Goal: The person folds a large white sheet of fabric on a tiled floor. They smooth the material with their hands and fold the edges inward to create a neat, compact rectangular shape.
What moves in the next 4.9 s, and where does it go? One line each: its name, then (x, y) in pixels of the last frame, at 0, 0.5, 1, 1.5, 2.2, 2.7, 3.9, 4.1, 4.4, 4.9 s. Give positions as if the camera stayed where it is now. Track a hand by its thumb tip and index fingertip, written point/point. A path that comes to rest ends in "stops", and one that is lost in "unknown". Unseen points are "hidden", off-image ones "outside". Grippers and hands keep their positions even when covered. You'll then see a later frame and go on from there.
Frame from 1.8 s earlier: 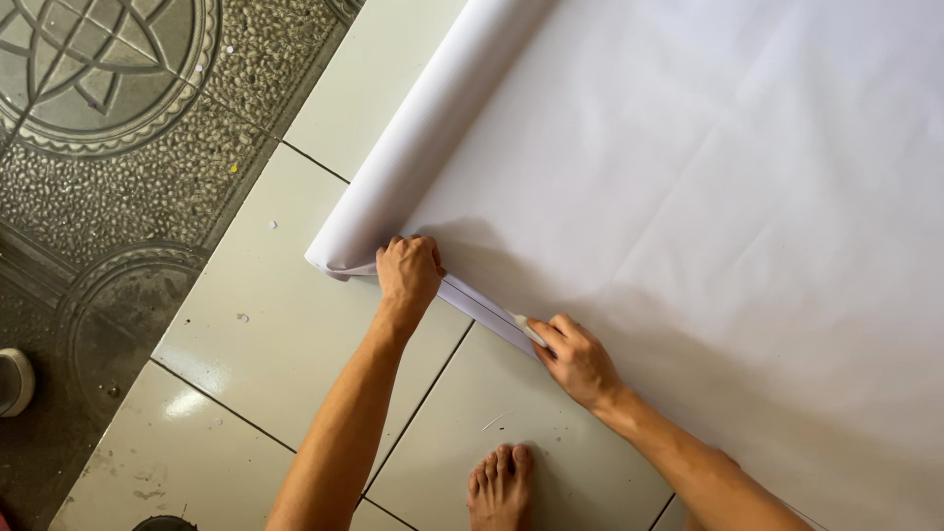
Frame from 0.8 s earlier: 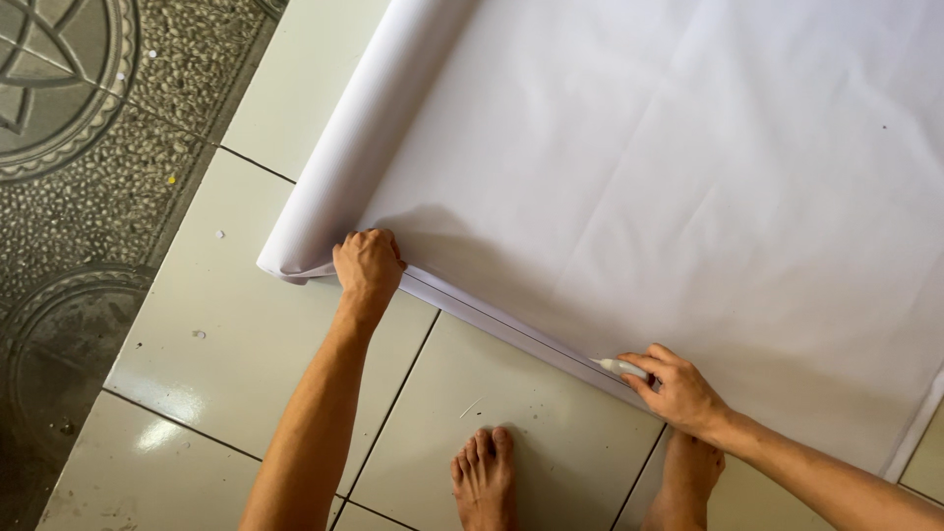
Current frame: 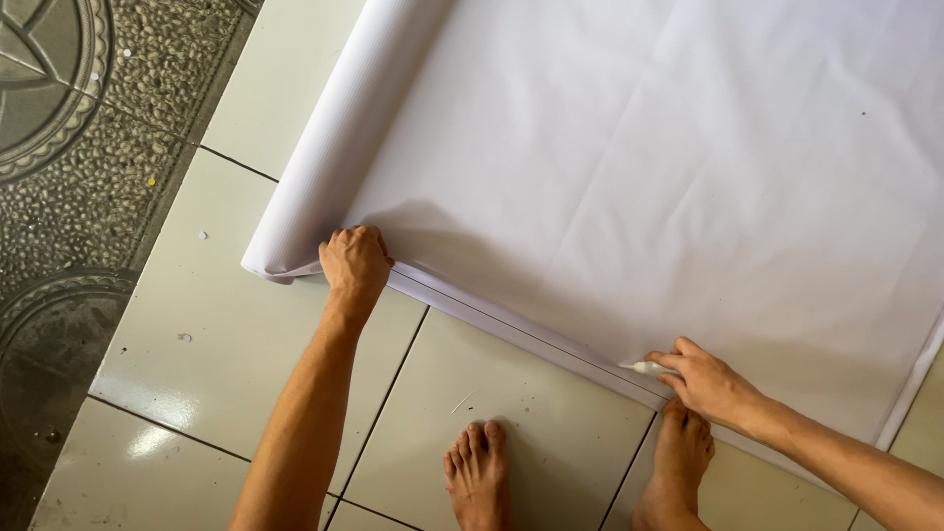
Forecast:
large white fabric sheet: (605, 199) (605, 199) (606, 194) (609, 172) (599, 156) (597, 149) (607, 176) (609, 183) (607, 195) (607, 195)
small white glue bottle: (651, 367) (650, 345) (537, 423) stops
left hand: (381, 264)/(381, 261) (378, 264)/(381, 259) (368, 259)/(380, 253) (366, 262)/(376, 255) (380, 259)/(378, 250) (382, 280)/(393, 268) (419, 282)/(416, 278) (474, 326)/(477, 311) (503, 349)/(503, 320) (475, 346)/(480, 319)
right hand: (662, 380)/(646, 361) (669, 347)/(650, 338) (561, 415)/(527, 408) (546, 390)/(523, 361) (424, 328)/(406, 291) (405, 325)/(396, 289) (518, 358)/(509, 332) (522, 359)/(514, 331) (560, 370)/(542, 351) (563, 381)/(548, 356)

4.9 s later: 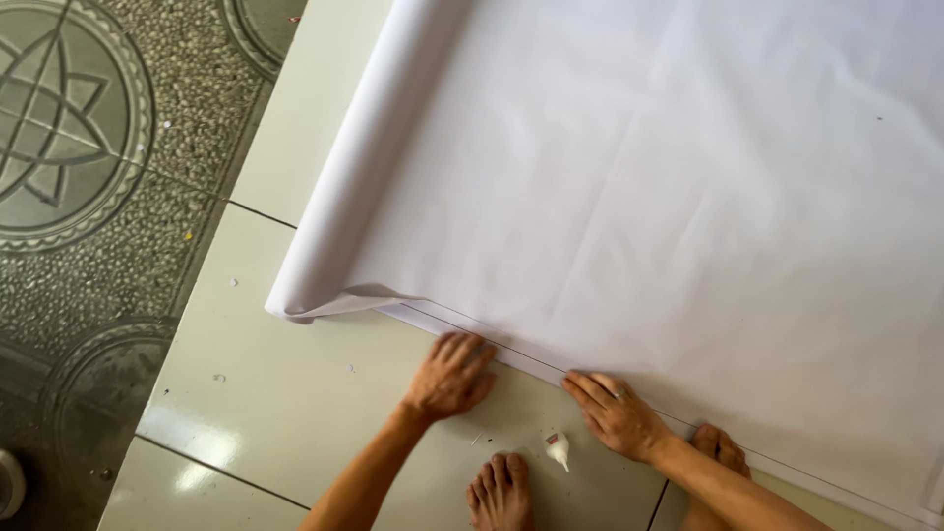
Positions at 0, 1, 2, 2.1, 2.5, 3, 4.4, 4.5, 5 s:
large white fabric sheet: (612, 218) (593, 190) (582, 172) (582, 170) (570, 170) (566, 178) (576, 188) (579, 191) (604, 193)
left hand: (490, 374)/(494, 347) (412, 335)/(403, 296) (265, 283)/(230, 282) (233, 266)/(234, 274) (229, 249)/(196, 240) (376, 310)/(373, 298) (376, 287)/(364, 274) (378, 288)/(377, 286) (459, 347)/(464, 326)
right hand: (582, 407)/(564, 381) (429, 352)/(407, 315) (432, 353)/(407, 314) (432, 354)/(408, 315) (431, 352)/(407, 313) (430, 353)/(405, 314) (443, 358)/(424, 317) (442, 359)/(423, 318) (553, 378)/(540, 360)

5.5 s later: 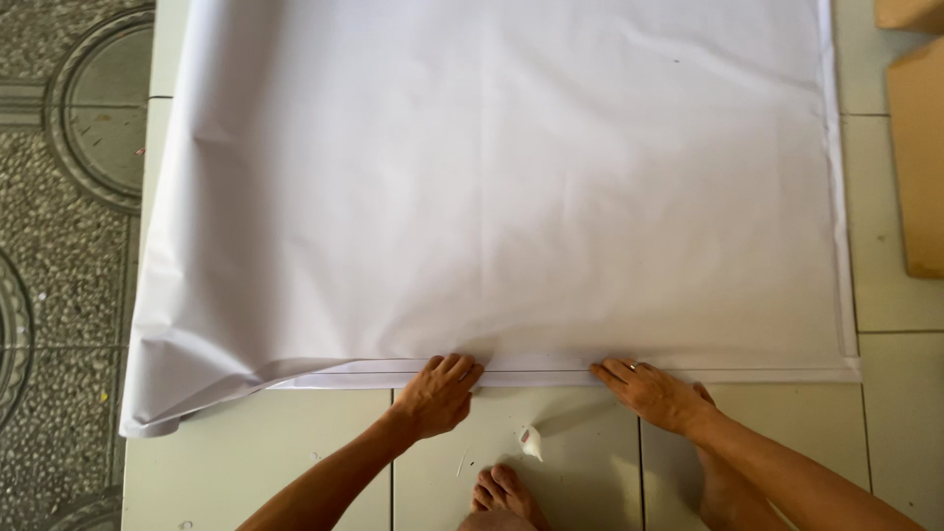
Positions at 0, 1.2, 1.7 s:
large white fabric sheet: (494, 184) (549, 118) (555, 112)
left hand: (466, 395)/(479, 373) (624, 394)/(604, 366) (763, 404)/(780, 361)
right hand: (631, 383)/(595, 366) (812, 366)/(822, 338) (837, 355)/(861, 342)

